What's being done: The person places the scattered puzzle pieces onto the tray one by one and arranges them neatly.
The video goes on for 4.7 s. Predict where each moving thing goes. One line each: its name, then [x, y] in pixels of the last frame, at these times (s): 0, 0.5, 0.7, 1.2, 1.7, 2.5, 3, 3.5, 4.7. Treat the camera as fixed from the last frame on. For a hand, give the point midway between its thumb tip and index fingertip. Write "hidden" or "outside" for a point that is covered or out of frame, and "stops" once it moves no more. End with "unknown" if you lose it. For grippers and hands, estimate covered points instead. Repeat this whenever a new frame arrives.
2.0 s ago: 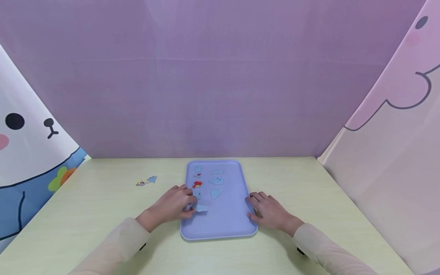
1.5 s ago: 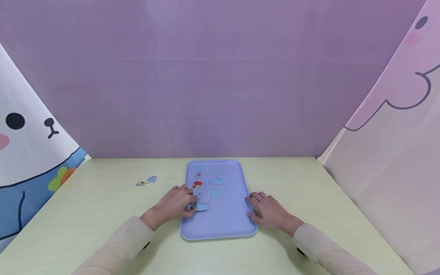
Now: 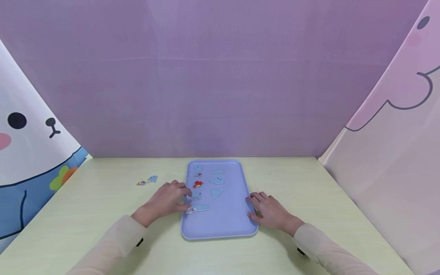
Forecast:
left hand: [189, 202] [174, 192] [166, 188] [152, 183] [143, 182] stops

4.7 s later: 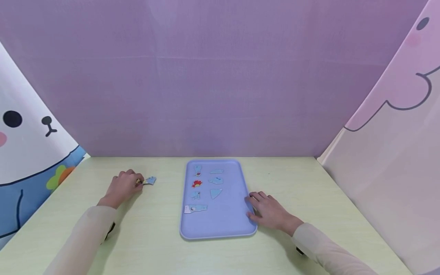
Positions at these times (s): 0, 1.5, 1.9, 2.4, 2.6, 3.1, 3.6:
blue and yellow puzzle piece: [146, 181] [173, 188] [184, 191] [197, 196] [202, 199] [213, 202] hidden
left hand: [140, 184] [167, 190] [178, 193] [192, 199] [197, 200] [207, 204] unknown

